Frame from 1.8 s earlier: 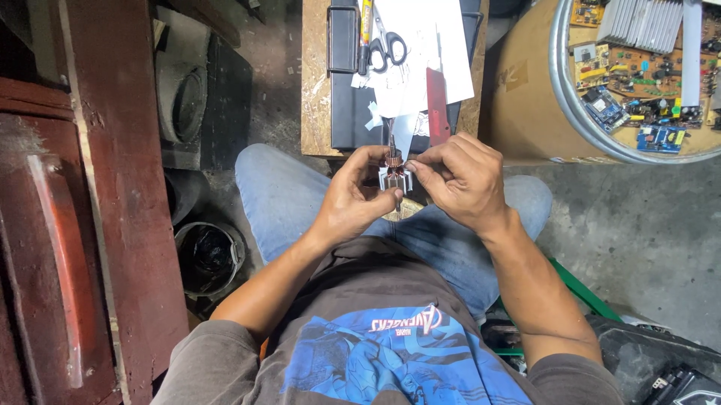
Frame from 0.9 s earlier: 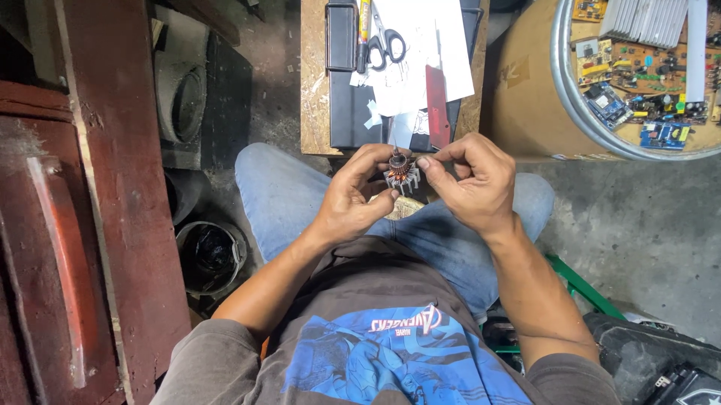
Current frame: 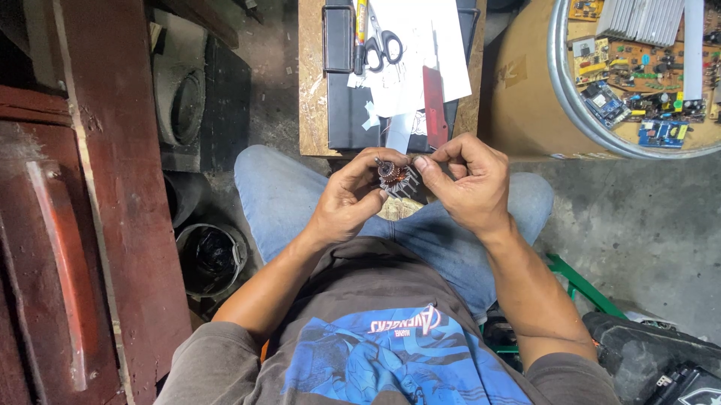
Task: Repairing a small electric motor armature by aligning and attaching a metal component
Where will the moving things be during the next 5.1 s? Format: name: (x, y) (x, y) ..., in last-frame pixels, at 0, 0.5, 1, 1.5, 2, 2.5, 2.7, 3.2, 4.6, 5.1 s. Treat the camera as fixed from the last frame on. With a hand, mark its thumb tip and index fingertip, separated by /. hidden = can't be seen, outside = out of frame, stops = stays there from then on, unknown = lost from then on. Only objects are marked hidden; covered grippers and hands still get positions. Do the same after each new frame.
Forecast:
small motor armature with copper windings: (395, 178) (396, 178) (385, 163) (382, 158) (385, 163) (386, 171) (387, 172) (387, 171) (392, 176) (396, 181)
left hand: (389, 192)/(402, 161) (388, 192)/(401, 163) (372, 181)/(389, 139) (369, 175)/(391, 136) (372, 163)/(381, 149) (381, 162)/(385, 162) (383, 162)/(388, 163) (383, 165)/(384, 165) (385, 192)/(395, 154) (386, 197)/(404, 164)
right hand: (422, 158)/(436, 163) (424, 157)/(436, 162) (417, 166)/(413, 160) (410, 183)/(406, 173) (410, 177)/(402, 173) (402, 166)/(402, 162) (403, 160)/(404, 158) (406, 157)/(407, 156) (412, 161)/(418, 166) (420, 166)/(438, 171)

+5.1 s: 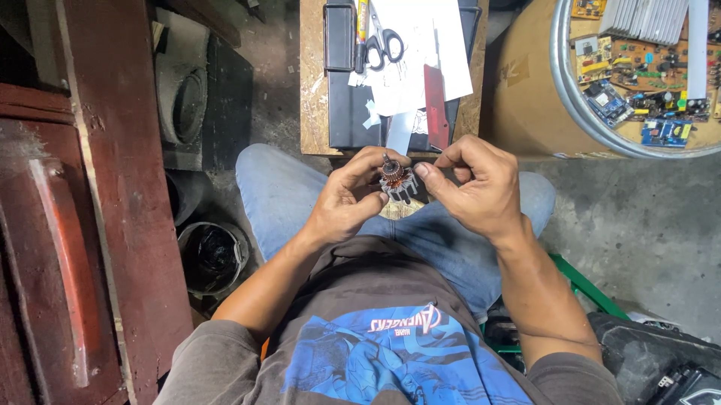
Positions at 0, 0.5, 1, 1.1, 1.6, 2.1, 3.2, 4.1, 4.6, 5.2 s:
small motor armature with copper windings: (397, 180) (396, 179) (394, 181) (394, 181) (389, 177) (380, 161) (386, 170) (389, 172) stops
left hand: (387, 196)/(404, 163) (385, 195)/(402, 163) (382, 197)/(401, 166) (384, 197)/(401, 166) (378, 192)/(389, 155) (366, 178)/(387, 135) (378, 161)/(386, 163) (383, 166)/(387, 167) (385, 167)/(385, 168) (399, 184)/(393, 163)
right hand: (420, 165)/(439, 170) (421, 161)/(439, 169) (421, 160)/(437, 170) (421, 160)/(437, 170) (419, 166)/(427, 174) (413, 176)/(404, 172) (405, 171)/(405, 168) (407, 151)/(410, 150) (408, 148)/(411, 149) (406, 154)/(408, 157)

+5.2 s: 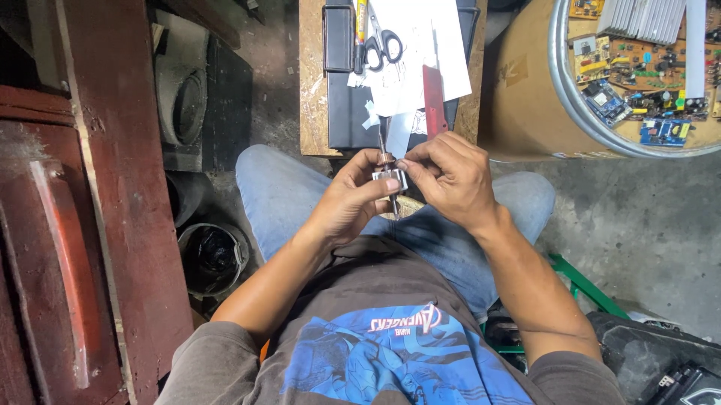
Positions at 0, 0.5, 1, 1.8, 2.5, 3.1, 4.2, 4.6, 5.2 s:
small motor armature with copper windings: (389, 178) (392, 173) (390, 165) (378, 157) (376, 158) (372, 153) (372, 138) (375, 147) (379, 152)
left hand: (398, 185)/(391, 163) (395, 195)/(394, 152) (389, 187)/(389, 139) (377, 176)/(383, 139) (369, 178)/(382, 142) (360, 170)/(373, 126) (358, 142)/(369, 126) (368, 141)/(381, 142) (375, 146)/(383, 147)
right hand: (404, 155)/(406, 157) (408, 156)/(417, 155) (411, 147)/(425, 151) (406, 139)/(416, 147) (402, 139)/(413, 147) (402, 143)/(401, 147) (396, 155)/(388, 151) (394, 151)/(392, 146) (395, 128)/(395, 128)

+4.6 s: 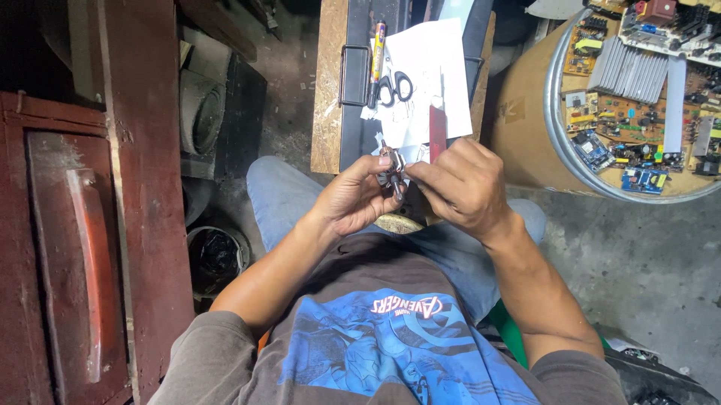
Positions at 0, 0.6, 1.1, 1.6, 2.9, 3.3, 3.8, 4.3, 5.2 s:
left hand: (386, 162)/(397, 164) (393, 168)/(399, 169) (400, 193)/(397, 162) (391, 194)/(400, 158) (387, 194)/(398, 162) (387, 193)/(398, 163) (382, 189)/(392, 151) (377, 181)/(395, 141) (377, 163)/(383, 146)
right hand: (413, 175)/(411, 170) (415, 154)/(415, 154) (414, 156)/(421, 157) (422, 157)/(437, 163) (423, 159)/(438, 167) (423, 159)/(439, 166) (421, 165)/(422, 167) (419, 179)/(417, 171) (416, 175)/(410, 173)

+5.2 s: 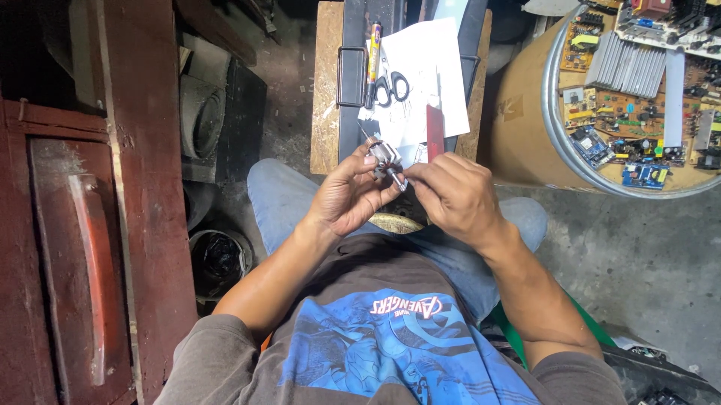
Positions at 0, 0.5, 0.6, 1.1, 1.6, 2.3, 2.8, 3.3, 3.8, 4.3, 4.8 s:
small motor armature with copper windings: (385, 160) (386, 168) (386, 168) (386, 172) (388, 172) (392, 178) (396, 171) (395, 178) stops
left hand: (373, 164)/(379, 148) (380, 164)/(385, 162) (381, 165)/(386, 162) (386, 168)/(386, 163) (387, 170)/(387, 164) (398, 186)/(390, 158) (392, 192)/(393, 156) (388, 194)/(395, 160) stops
right hand: (411, 175)/(405, 173) (406, 162)/(415, 164) (406, 161)/(417, 162) (411, 155)/(422, 157) (413, 152)/(425, 156) (407, 160)/(420, 165) (420, 154)/(435, 160) (423, 155)/(438, 162) (422, 153)/(437, 161) (424, 155)/(437, 162) (427, 155)/(444, 163)

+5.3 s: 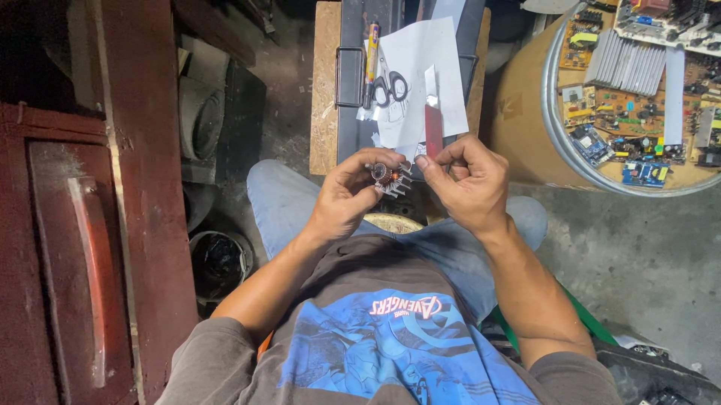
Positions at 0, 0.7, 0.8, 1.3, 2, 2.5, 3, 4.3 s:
small motor armature with copper windings: (390, 178) (378, 162) (376, 159) (383, 157) (389, 159) (393, 162) (391, 178) (392, 178)
left hand: (382, 192)/(391, 166) (366, 177)/(376, 140) (365, 175)/(378, 140) (369, 171)/(390, 140) (374, 168)/(394, 145) (377, 158)/(395, 154) (388, 164)/(397, 172) (392, 170)/(398, 172)
right hand: (423, 158)/(440, 165) (408, 174)/(403, 169) (402, 179)/(398, 173) (407, 181)/(403, 175) (406, 180)/(401, 175) (409, 176)/(405, 173) (401, 165)/(400, 164) (409, 161)/(410, 159)

